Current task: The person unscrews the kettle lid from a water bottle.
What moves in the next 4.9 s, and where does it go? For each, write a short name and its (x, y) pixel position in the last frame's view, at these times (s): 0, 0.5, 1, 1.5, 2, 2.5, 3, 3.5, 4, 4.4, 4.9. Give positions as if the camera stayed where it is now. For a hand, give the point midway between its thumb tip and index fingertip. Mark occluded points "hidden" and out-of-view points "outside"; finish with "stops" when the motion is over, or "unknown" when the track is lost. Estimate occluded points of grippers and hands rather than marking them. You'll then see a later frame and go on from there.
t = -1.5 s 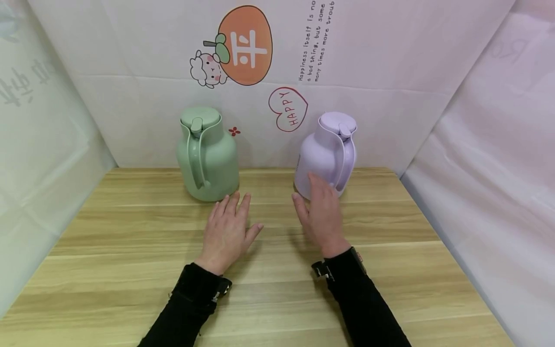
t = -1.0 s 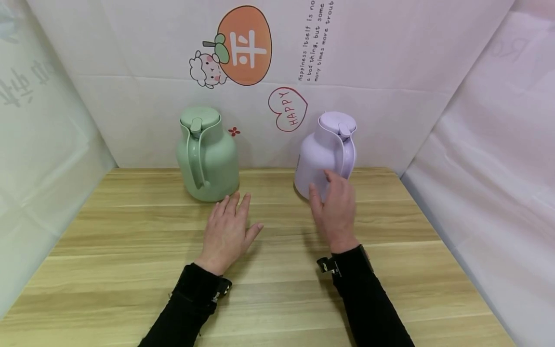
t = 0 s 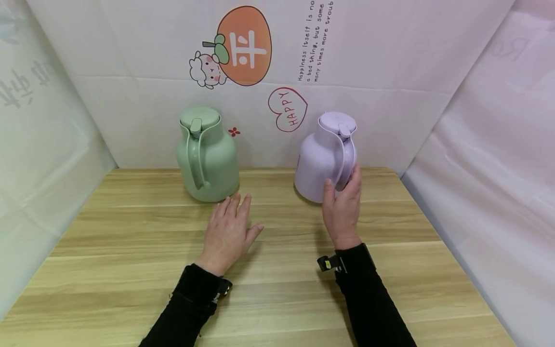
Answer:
purple thermos kettle: (325, 160) (325, 161) (326, 162) (326, 163) (326, 165) (326, 169) (324, 172) (317, 175) (308, 178) (303, 179) (299, 181)
purple kettle lid: (338, 122) (338, 123) (338, 124) (339, 126) (338, 128) (338, 132) (334, 135) (324, 137) (315, 140) (309, 141) (303, 143)
right hand: (348, 171) (343, 171) (340, 173) (335, 175) (331, 177) (327, 181) (325, 181) (317, 186) (310, 189) (306, 191) (302, 194)

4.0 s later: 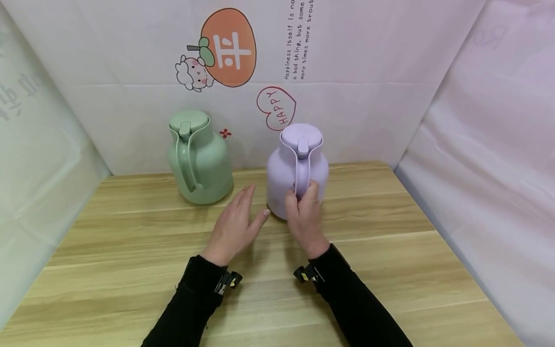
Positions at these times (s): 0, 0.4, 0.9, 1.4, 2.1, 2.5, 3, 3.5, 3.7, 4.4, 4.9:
purple thermos kettle: (297, 174) (293, 176) (289, 178) (287, 179) (285, 181) (284, 183) (284, 183) (284, 183) (285, 184) (284, 186) (285, 189)
purple kettle lid: (302, 137) (297, 138) (291, 140) (288, 142) (285, 143) (284, 145) (283, 145) (284, 146) stops
left hand: (266, 197) (268, 187) (269, 178) (272, 176) (270, 177) (270, 176) (272, 175) (271, 177) (271, 176) (271, 179) (271, 181)
right hand: (300, 185) (296, 188) (293, 191) (290, 193) (288, 191) (290, 193) (287, 196) (287, 195) (287, 195) (287, 199) (287, 201)

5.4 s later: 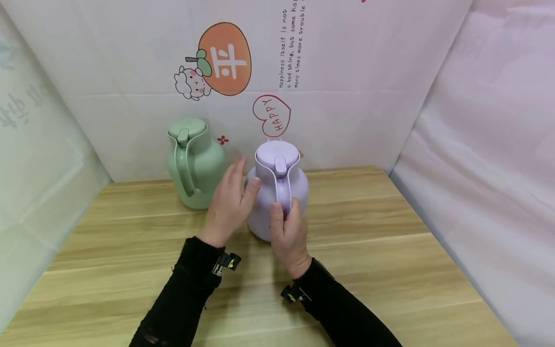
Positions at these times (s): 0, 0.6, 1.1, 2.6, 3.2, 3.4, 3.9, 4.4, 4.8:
left hand: (257, 166) (283, 140) (299, 151) (299, 159) stops

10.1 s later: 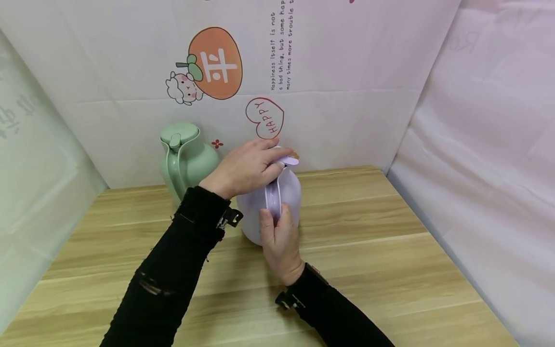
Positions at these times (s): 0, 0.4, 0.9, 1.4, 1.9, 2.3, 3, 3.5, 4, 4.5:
left hand: (292, 158) (291, 156) (294, 155) (297, 152) (295, 152) (291, 156) (291, 153) (290, 146) (287, 158) (289, 158)

